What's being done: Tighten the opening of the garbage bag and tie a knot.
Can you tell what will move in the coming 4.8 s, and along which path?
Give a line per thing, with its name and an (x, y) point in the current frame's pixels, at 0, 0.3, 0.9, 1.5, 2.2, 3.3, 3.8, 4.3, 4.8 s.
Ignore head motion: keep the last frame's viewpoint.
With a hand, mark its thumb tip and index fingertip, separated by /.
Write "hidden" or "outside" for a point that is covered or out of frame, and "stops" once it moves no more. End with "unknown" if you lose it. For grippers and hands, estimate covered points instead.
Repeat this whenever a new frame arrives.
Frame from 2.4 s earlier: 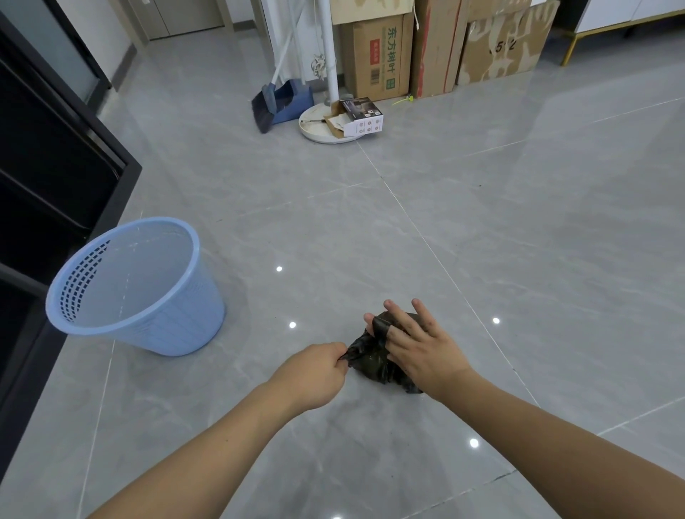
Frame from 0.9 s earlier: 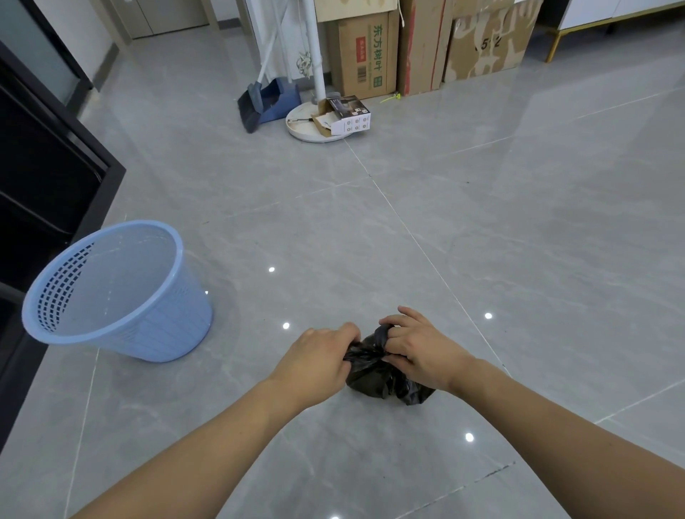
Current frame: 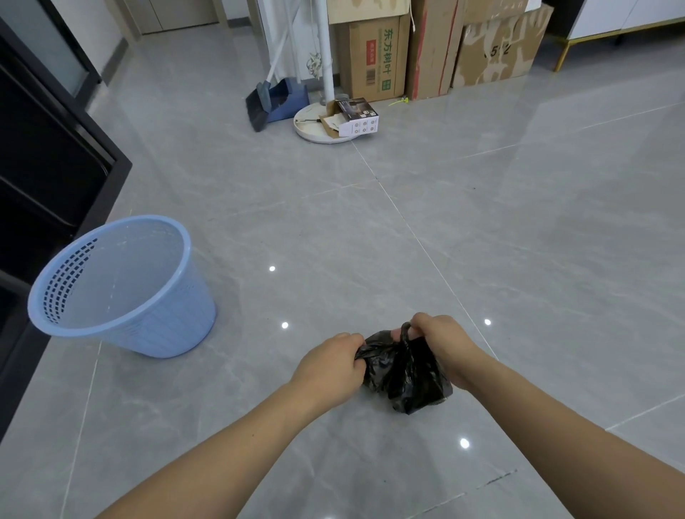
small black garbage bag: (405, 372) (403, 375) (397, 367) (396, 375) (400, 381) (418, 376) stops
left hand: (355, 354)/(357, 357) (359, 355)/(361, 361) (356, 350)/(362, 360) (351, 364)/(374, 368) (371, 377)/(391, 363) (394, 355)/(390, 383) (397, 349)/(403, 367) (391, 346)/(398, 351) (382, 341)/(404, 339)
right hand: (406, 324)/(406, 344) (400, 332)/(419, 343) (392, 319)/(397, 321) (386, 339)/(394, 332) (417, 336)/(404, 331) (411, 331)/(418, 341) (419, 327)/(423, 336) (429, 328)/(407, 335) (417, 339)/(403, 328)

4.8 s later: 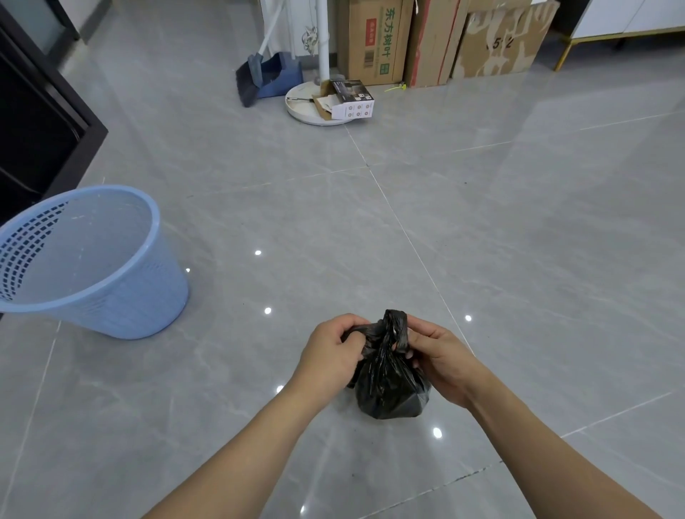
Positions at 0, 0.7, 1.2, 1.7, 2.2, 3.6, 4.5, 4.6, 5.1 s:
left hand: (359, 334)/(381, 334) (365, 323)/(374, 316) (380, 325)/(385, 330) (366, 332)/(369, 337) (383, 324)/(380, 325) (363, 320)/(361, 326) (350, 324)/(353, 335) (354, 326)/(356, 335) (360, 326)/(361, 335)
right hand: (395, 334)/(381, 322) (392, 331)/(379, 321) (393, 333)/(386, 332) (402, 330)/(407, 330) (394, 323)/(387, 327) (395, 329)/(387, 326) (410, 344)/(399, 335) (420, 341)/(403, 339) (422, 336)/(411, 331)

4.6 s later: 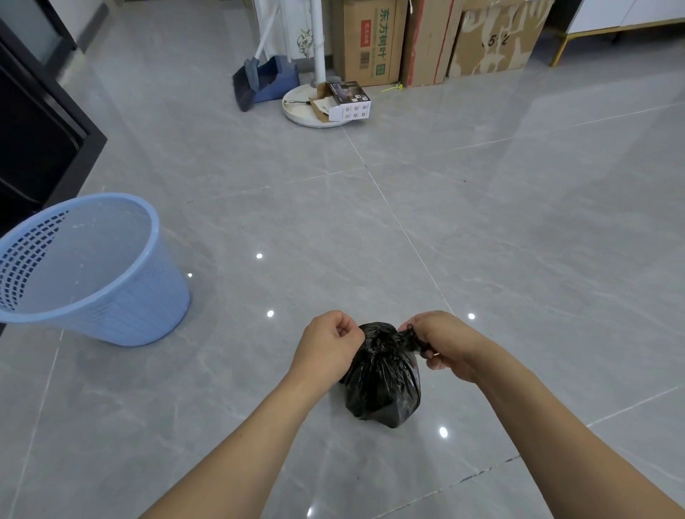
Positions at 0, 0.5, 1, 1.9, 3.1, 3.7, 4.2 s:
small black garbage bag: (382, 379) (384, 378) (390, 381) (407, 403) (409, 398) (414, 399) (397, 392)
left hand: (355, 327)/(357, 336) (361, 328)/(362, 337) (366, 330)/(364, 337) (425, 360)/(415, 348) (411, 342)/(398, 361) (408, 333)/(406, 353) (398, 323)/(402, 344)
right hand: (421, 342)/(404, 340) (423, 336)/(413, 331) (427, 320)/(435, 332) (418, 327)/(433, 330) (433, 315)/(428, 307) (426, 277)/(419, 301) (439, 230)/(439, 254)

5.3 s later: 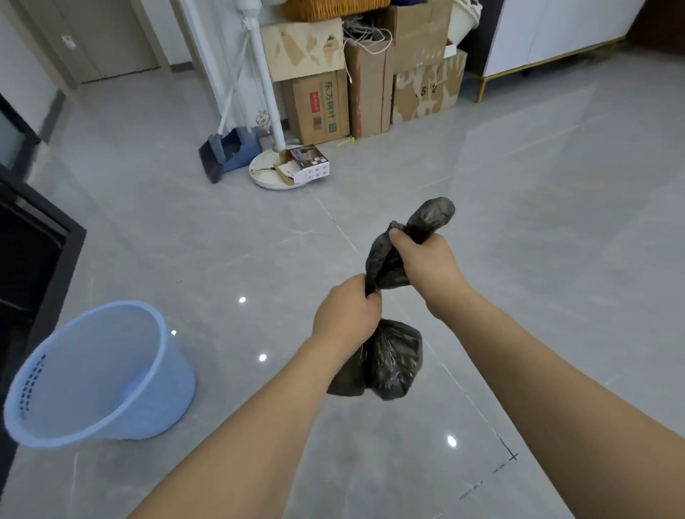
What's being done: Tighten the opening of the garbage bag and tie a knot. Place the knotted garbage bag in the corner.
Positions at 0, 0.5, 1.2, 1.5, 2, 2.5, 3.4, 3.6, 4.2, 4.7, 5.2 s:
small black garbage bag: (383, 351) outside hidden outside outside outside outside outside outside outside outside

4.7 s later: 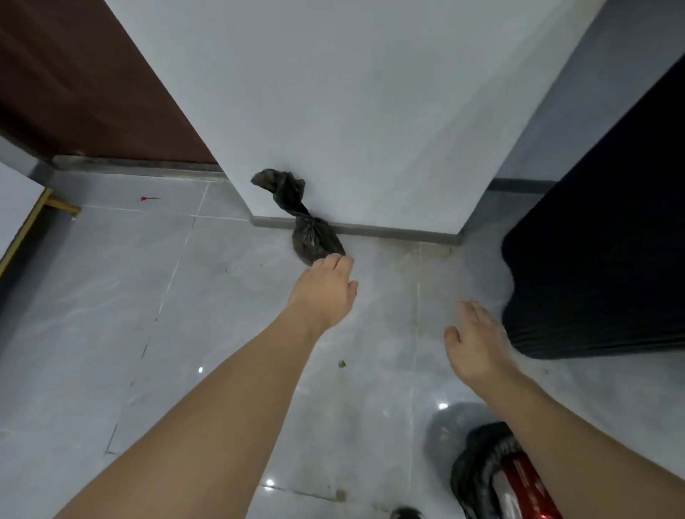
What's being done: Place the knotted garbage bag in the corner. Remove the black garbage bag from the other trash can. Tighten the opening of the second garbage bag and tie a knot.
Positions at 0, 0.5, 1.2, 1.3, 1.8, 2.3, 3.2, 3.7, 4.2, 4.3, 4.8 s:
black garbage bag with red cans: (495, 476) (495, 476) (537, 495) (536, 493) outside outside outside outside (285, 475) (278, 466) (301, 469)
left hand: (354, 276)/(349, 255) (441, 373)/(433, 352) (499, 455)/(493, 460) (488, 456)/(491, 464) (473, 477)/(491, 489) (523, 484)/(537, 492) (609, 511)/outside (295, 503)/outside (217, 417)/(218, 447) (227, 422)/(234, 438) (262, 489)/(255, 469)
right hand: (452, 329)/(460, 310) (566, 441)/(579, 414) (622, 497)/(588, 495) (605, 505)/(577, 497) outside outside outside (492, 506)/outside (357, 425)/(349, 438) (337, 413)/(332, 432) (326, 404)/(319, 419)

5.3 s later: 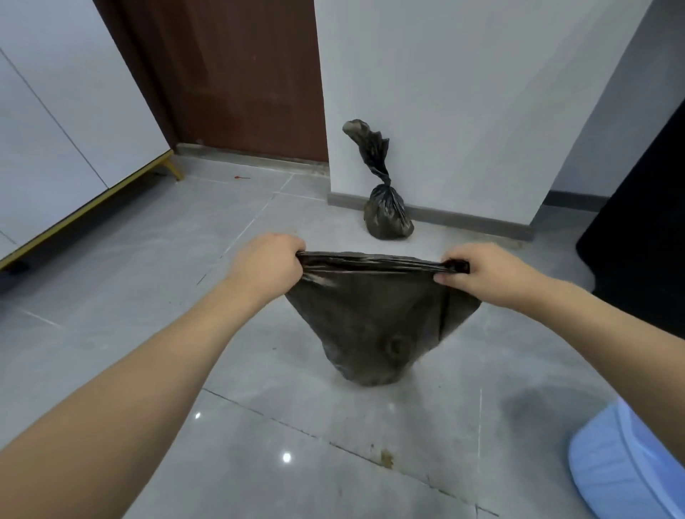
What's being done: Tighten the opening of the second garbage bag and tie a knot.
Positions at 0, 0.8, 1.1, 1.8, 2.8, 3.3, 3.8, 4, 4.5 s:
black garbage bag with red cans: (377, 316) (388, 321) (380, 304) (405, 320) (414, 348) (415, 355) (398, 375) (394, 372) (393, 332)
left hand: (282, 262)/(293, 267) (348, 242)/(347, 247) (347, 243)/(353, 205) (375, 306)/(399, 280) (435, 290)/(431, 289) (417, 324)/(432, 297) (447, 345)/(437, 325) (406, 336)/(413, 339) (401, 259)/(395, 295)
right hand: (433, 275)/(441, 275) (407, 246)/(397, 239) (390, 244)/(387, 224) (403, 193)/(395, 204) (444, 148)/(425, 179) (426, 157)/(420, 191) (420, 180)/(409, 210) (419, 174)/(405, 200) (451, 281)/(440, 293)

